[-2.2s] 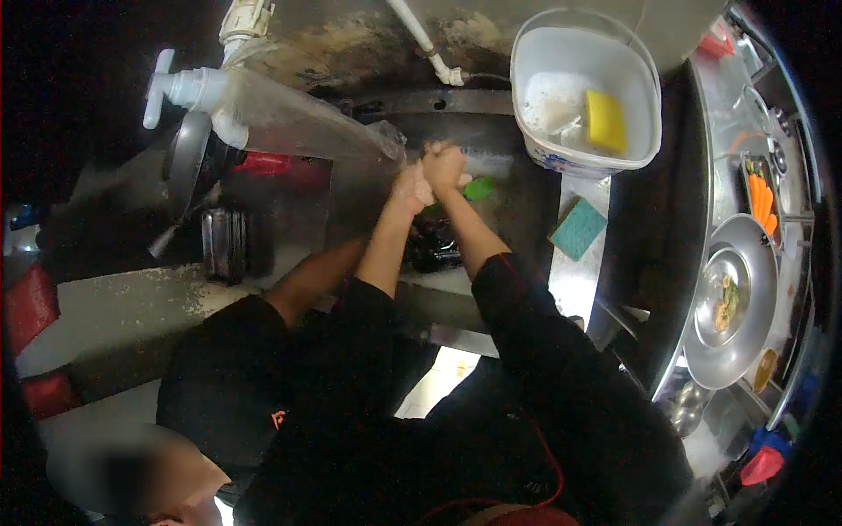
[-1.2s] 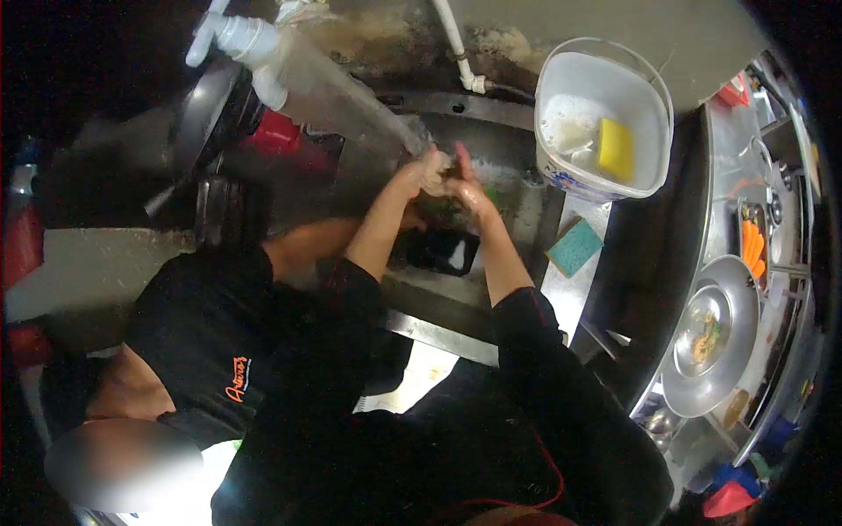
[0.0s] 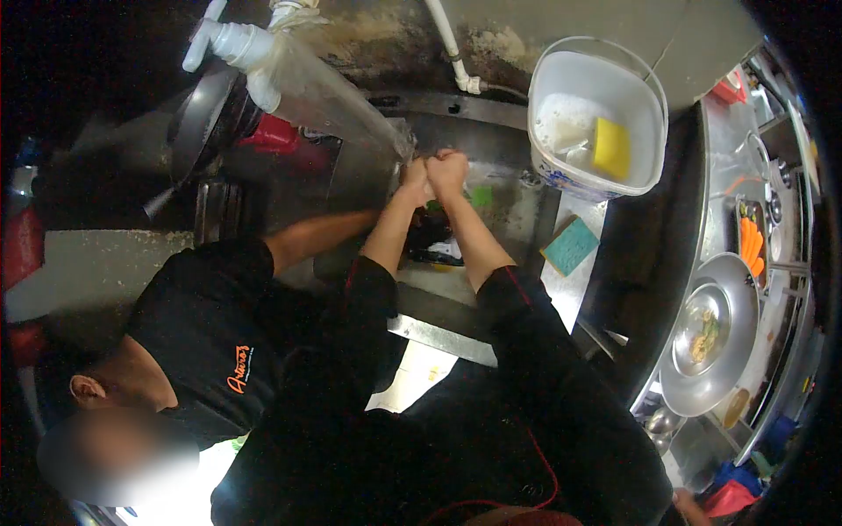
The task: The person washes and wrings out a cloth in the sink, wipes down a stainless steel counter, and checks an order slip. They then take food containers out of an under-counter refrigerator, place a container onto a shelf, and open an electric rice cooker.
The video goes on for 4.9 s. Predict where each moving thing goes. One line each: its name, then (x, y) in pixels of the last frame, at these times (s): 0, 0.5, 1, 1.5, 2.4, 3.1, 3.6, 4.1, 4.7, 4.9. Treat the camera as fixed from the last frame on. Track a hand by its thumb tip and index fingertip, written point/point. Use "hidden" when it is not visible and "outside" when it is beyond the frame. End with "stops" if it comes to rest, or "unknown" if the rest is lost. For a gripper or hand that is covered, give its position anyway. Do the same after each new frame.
beige cloth: (430, 175) (439, 167) (452, 196) (422, 183) (435, 197) (430, 183) (418, 171) (428, 161) (419, 176) (436, 160)
left hand: (419, 150)/(435, 157) (432, 154)/(421, 139) (414, 150)/(425, 148) (416, 153)/(424, 153) (422, 150)/(445, 165) (418, 145)/(435, 147) (400, 153)/(421, 163) (429, 148)/(421, 155) (429, 164)/(429, 178) (418, 157)/(424, 155)
right hand: (432, 160)/(434, 160) (445, 157)/(450, 151) (413, 163)/(416, 161) (413, 136)/(416, 146) (414, 134)/(423, 141) (418, 150)/(430, 152) (416, 176)/(407, 157) (432, 134)/(425, 150) (414, 170)/(417, 164) (433, 154)/(442, 149)

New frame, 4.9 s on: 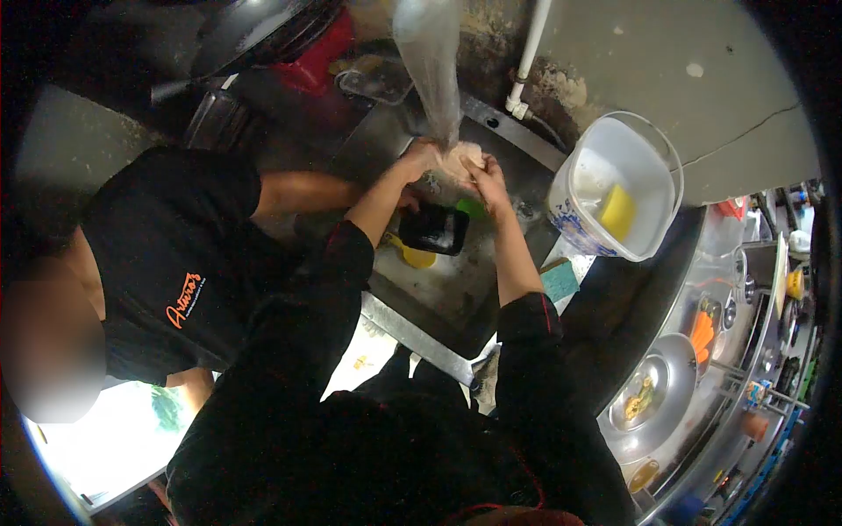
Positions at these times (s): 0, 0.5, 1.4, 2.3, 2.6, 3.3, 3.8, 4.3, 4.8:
beige cloth: (460, 162) (460, 175) (451, 173) (458, 177) (448, 179) (434, 213) (437, 236) (448, 172) (438, 172)
left hand: (444, 152)/(448, 153) (460, 150)/(455, 142) (454, 155)/(448, 155) (471, 147)/(464, 153) (463, 164)/(446, 160) (461, 214)/(471, 219) (456, 223)/(455, 220) (444, 150)/(439, 152) (434, 141)/(435, 140)
right hand: (464, 156)/(470, 154) (464, 176)/(486, 161) (470, 143)/(435, 139) (470, 165)/(455, 156) (457, 151)/(443, 144) (405, 236)/(403, 230) (396, 230)/(394, 223) (482, 155)/(478, 160) (449, 173)/(454, 165)

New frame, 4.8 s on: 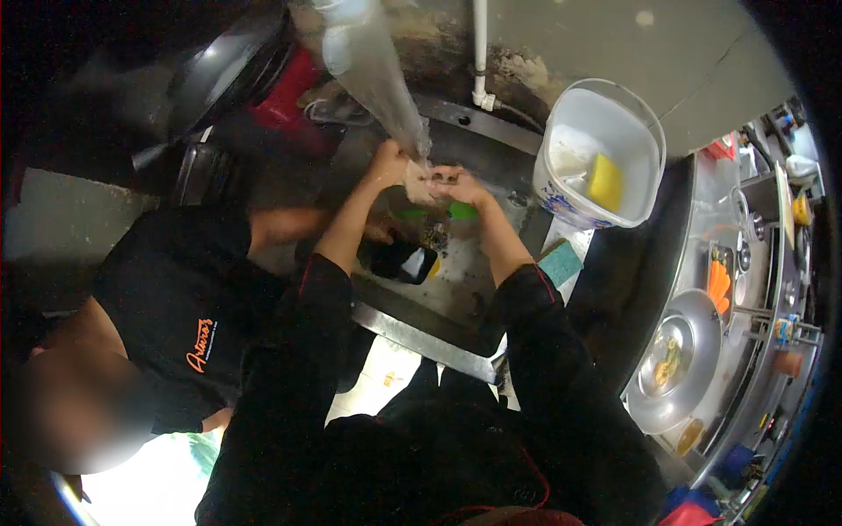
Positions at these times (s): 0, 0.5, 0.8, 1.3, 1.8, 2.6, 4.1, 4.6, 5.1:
beige cloth: (420, 181) (438, 186) (425, 171) (420, 178) (422, 173) (421, 172) (422, 202) (454, 200) (456, 252)
left hand: (408, 152)/(409, 150) (450, 158)/(462, 161) (402, 138)/(413, 139) (398, 152)/(415, 152) (428, 156)/(431, 167) (408, 157)/(428, 150) (419, 177)/(412, 168) (462, 200)/(454, 184) (460, 223)/(479, 223)
right hand: (430, 180)/(434, 170) (445, 159)/(451, 167) (419, 187)/(432, 156) (420, 195)/(424, 173) (431, 159)/(435, 167) (426, 154)/(433, 154) outside (473, 171)/(437, 179) (455, 244)/(459, 240)

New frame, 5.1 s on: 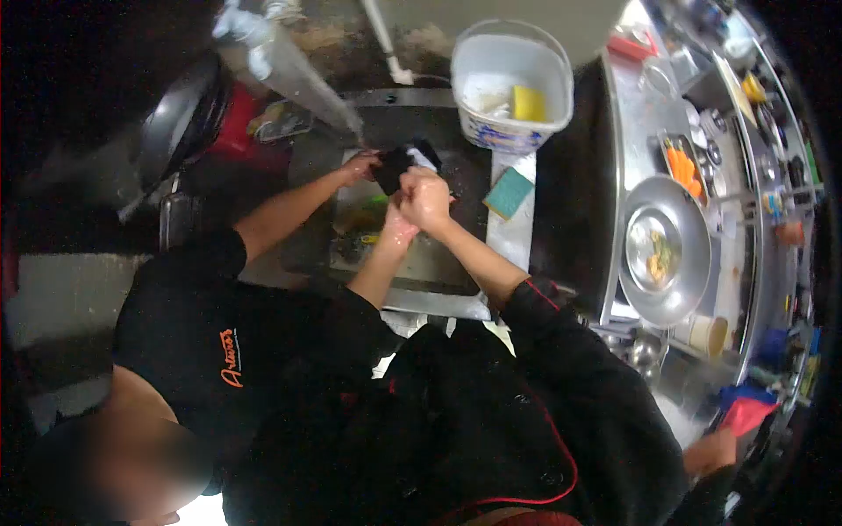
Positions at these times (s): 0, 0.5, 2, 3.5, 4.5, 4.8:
beige cloth: (410, 204) (425, 258) outside outside (688, 502) (709, 476)
left hand: (407, 179)/(423, 175) (461, 266)/(460, 266) outside outside (672, 504)/(674, 497) (697, 483)/(699, 474)
right hand: (406, 197)/(408, 191) (401, 281)/(402, 275) outside outside (714, 492)/(711, 487) (732, 462)/(728, 461)

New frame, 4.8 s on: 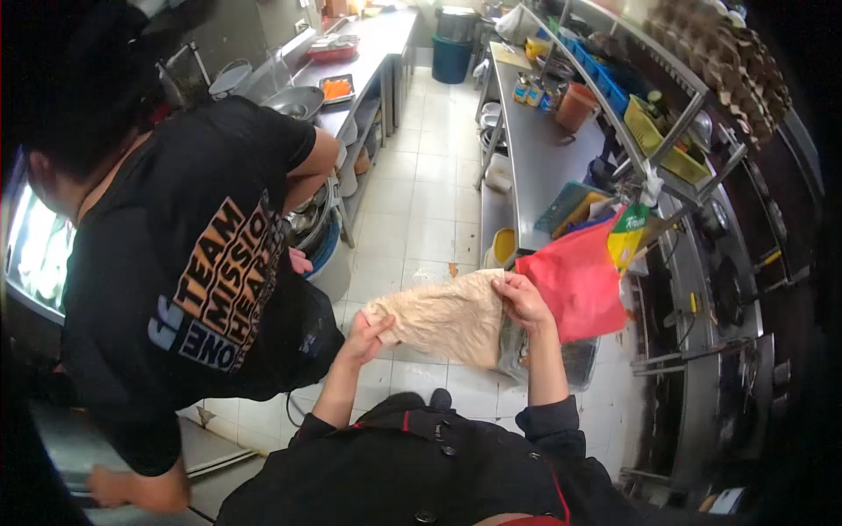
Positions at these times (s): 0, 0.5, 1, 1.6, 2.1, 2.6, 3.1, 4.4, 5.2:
beige cloth: (442, 317) (423, 200) (438, 105) (444, 43) (456, 27) (429, 8) (400, 17) (389, 8) (394, 6)
white paper order slip: hidden hidden hidden hidden hidden (339, 13) (339, 13) (339, 13) outside
left hand: (383, 310)/(393, 300) (378, 198)/(364, 194) (405, 107)/(403, 102) (435, 42)/(436, 45) (416, 46)/(416, 51) (393, 37)/(394, 39) (394, 17)/(394, 19) (352, 14)/(352, 16) outside
right hand: (501, 276)/(486, 278) (462, 190)/(474, 189) (474, 109)/(474, 107) (452, 41)/(444, 40) (452, 31)/(450, 32) (424, 11)/(423, 11) (396, 27)/(396, 27) (387, 16)/(384, 11) (390, 14)/(388, 10)

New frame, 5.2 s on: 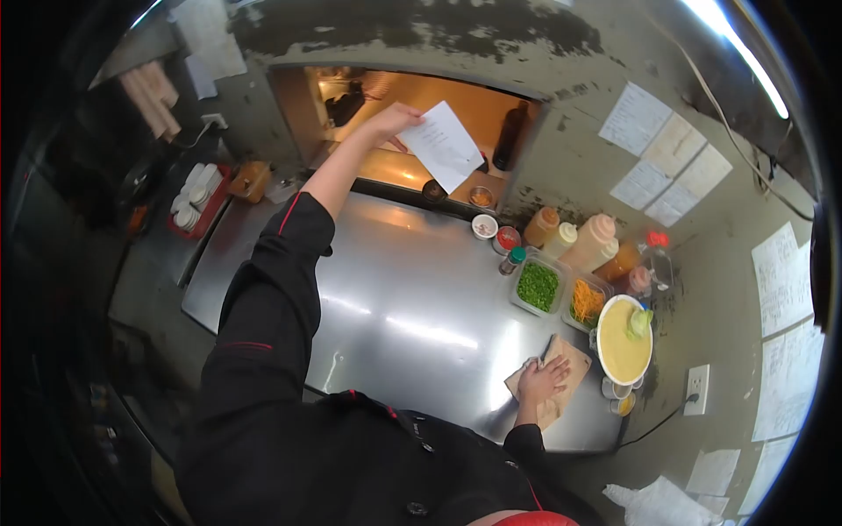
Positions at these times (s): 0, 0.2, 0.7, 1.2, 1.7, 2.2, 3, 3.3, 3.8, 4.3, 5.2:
beige cloth: (550, 377) (549, 378) (537, 390) (537, 390) (537, 390) (532, 390) (524, 392) (524, 391) (524, 388) (524, 388) (448, 351)
white paper order slip: (442, 146) (413, 161) (356, 220) (350, 234) (333, 201) (324, 188) (302, 20) (296, 17) (302, 14) stops
receipt spike with round black base: (434, 192) (434, 192) (434, 192) (434, 192) (434, 192) (434, 192) (434, 192) (434, 192) (434, 192) (422, 215) (426, 256)
left hand: (423, 119)/(427, 121) (400, 121)/(404, 127) (360, 174)/(364, 179) (297, 178)/(305, 148) (290, 206)/(292, 179) (281, 193)/(282, 167) (276, 19)/(271, 7) (271, 12)/(266, 1) (253, 17)/(240, 15) (413, 217)/(424, 208) (422, 261)/(425, 258)
right hand: (535, 364)/(564, 356) (536, 364)/(563, 357) (486, 317)/(497, 305) (364, 246)/(380, 247) (436, 283)/(441, 282) (522, 374)/(546, 368) (513, 374)/(538, 370) unknown

